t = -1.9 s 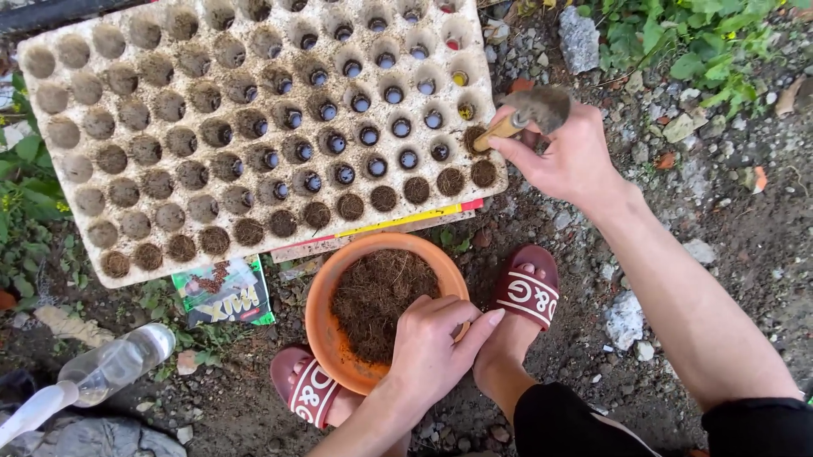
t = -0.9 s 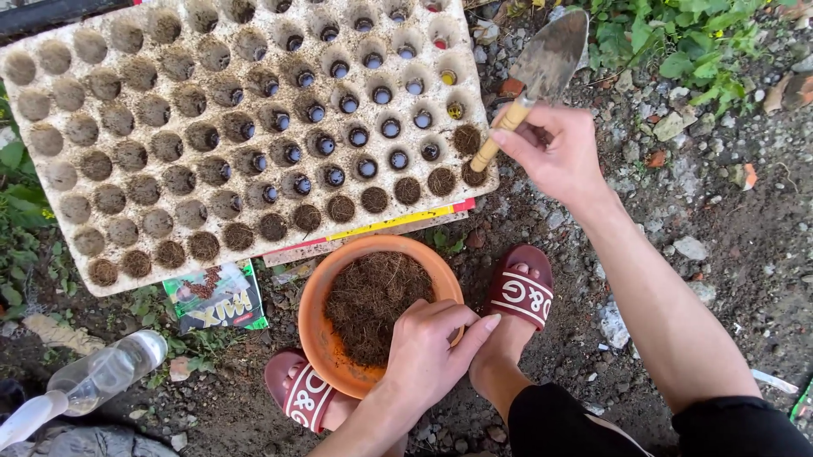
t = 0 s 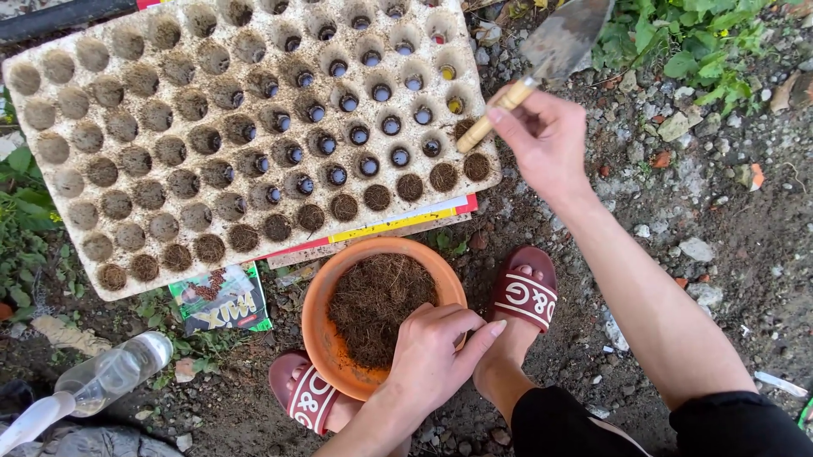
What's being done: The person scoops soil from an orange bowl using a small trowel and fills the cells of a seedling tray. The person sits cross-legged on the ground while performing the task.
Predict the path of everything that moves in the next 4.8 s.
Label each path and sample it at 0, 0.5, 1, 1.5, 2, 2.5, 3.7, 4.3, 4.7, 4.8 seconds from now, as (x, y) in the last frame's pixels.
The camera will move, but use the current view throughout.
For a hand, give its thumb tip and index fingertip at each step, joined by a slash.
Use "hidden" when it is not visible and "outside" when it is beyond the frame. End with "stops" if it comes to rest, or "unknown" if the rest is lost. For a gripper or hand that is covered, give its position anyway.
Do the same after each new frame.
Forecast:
small trowel with wooden handle: (531, 80) (551, 77) (502, 94) (520, 110) (557, 74) (518, 133) (553, 85) (492, 139) (529, 111) (507, 128)
right hand: (489, 110)/(486, 112) (503, 104)/(502, 104) (468, 110)/(465, 100) (481, 126)/(483, 112) (505, 92)/(499, 91) (485, 143)/(486, 122) (498, 107)/(501, 121) (469, 141)/(470, 131) (489, 121)/(488, 115) (475, 129)/(475, 121)

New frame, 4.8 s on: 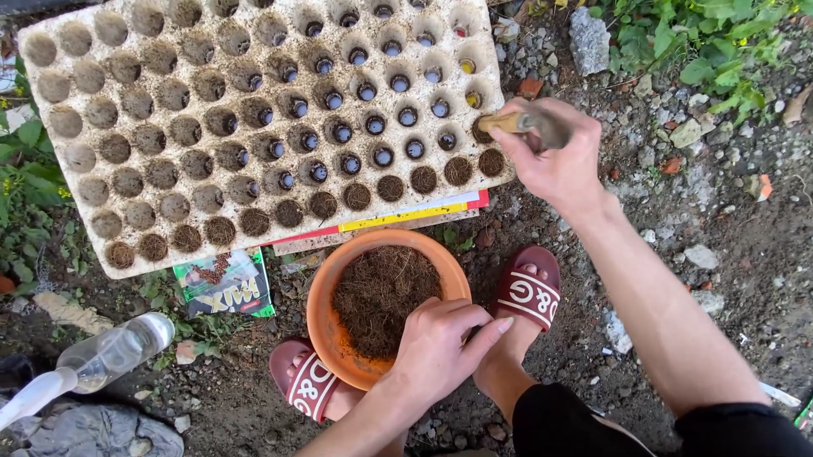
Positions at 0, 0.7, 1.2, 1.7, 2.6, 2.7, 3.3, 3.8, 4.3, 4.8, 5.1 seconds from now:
small trowel with wooden handle: (526, 123) (539, 120) (524, 114) (542, 110) (543, 118) (544, 122) (543, 111) (552, 124) (623, 90) (544, 110) (577, 110)
white foam seedling tray: (268, 117) (268, 117) (268, 117) (268, 117) (268, 117) (268, 117) (268, 117) (268, 117) (268, 117) (263, 115) (291, 110)
left hand: (509, 320)/(478, 335) (507, 318)/(479, 336) (507, 319)/(479, 335) (508, 321)/(478, 336) (509, 324)/(478, 341) (509, 323)/(478, 340) (492, 321)/(496, 310) (484, 336)/(463, 363) (364, 265)/(313, 242) (34, 253)/(110, 246) (38, 243)/(75, 260)
right hand: (494, 123)/(493, 115) (504, 125)/(502, 118) (494, 123)/(493, 113) (505, 120)/(504, 112) (504, 121)/(506, 116) (503, 130)/(504, 120) (495, 116)/(495, 121) (503, 121)/(500, 117) (556, 110)/(550, 109) (519, 149)/(511, 145) (543, 157)/(533, 148)

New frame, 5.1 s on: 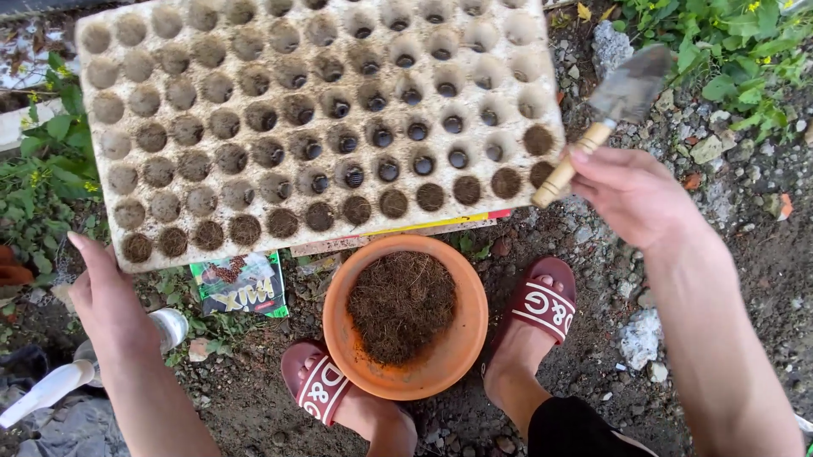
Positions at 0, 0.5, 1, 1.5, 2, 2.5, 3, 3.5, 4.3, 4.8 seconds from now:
small trowel with wooden handle: (607, 123) (597, 143) (481, 295) (434, 341) (447, 341) (463, 318) (451, 335) (435, 348) (439, 357) (428, 355)
white foam seedling tray: (324, 114) (330, 122) (326, 239) stops
left hand: (73, 237)/(102, 255) (113, 239)/(132, 239) (460, 372)/(483, 339) (449, 353)/(462, 360) (443, 343)/(457, 365) (335, 375)/(335, 371) (347, 380)/(341, 378) (350, 380)/(351, 385) (350, 376)/(346, 385) (348, 376)/(343, 375)
right hand: (570, 168)/(560, 159) (574, 177)/(567, 172) (487, 340)/(483, 334) (448, 378)/(473, 380) (464, 357)/(458, 371) (482, 340)/(475, 329) (473, 348)/(463, 344) (458, 367)/(445, 360) (460, 371)/(443, 359) (455, 364)/(435, 353)

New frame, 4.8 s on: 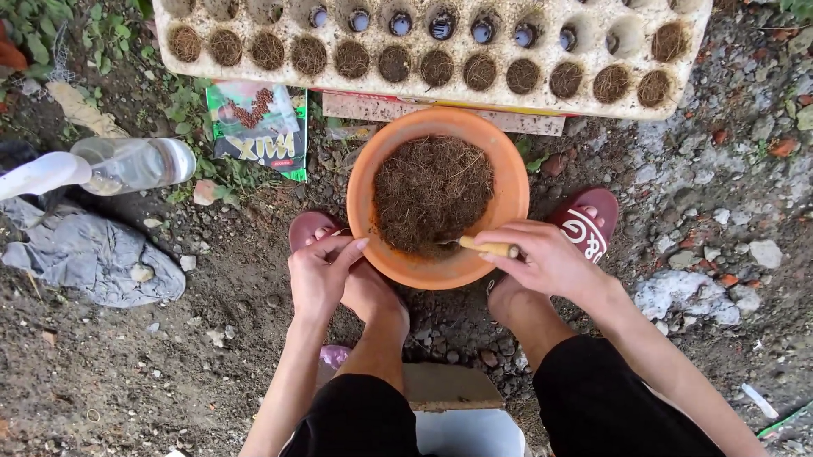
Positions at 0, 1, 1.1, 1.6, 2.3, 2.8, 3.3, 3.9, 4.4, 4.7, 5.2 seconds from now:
small trowel with wooden handle: (462, 241) (454, 231) (447, 232) (475, 230) (443, 249) (464, 229) (469, 228) (467, 224) (467, 231) (475, 232) (475, 231)
right hand: (488, 257)/(472, 240) (473, 264)/(454, 249) (466, 267)/(450, 253) (487, 259)/(475, 242) (458, 271)/(444, 263) (479, 256)/(470, 248) (488, 253)/(472, 243) (488, 229)/(476, 221) (482, 235)/(470, 228) (497, 230)/(479, 224) (501, 239)/(473, 226)

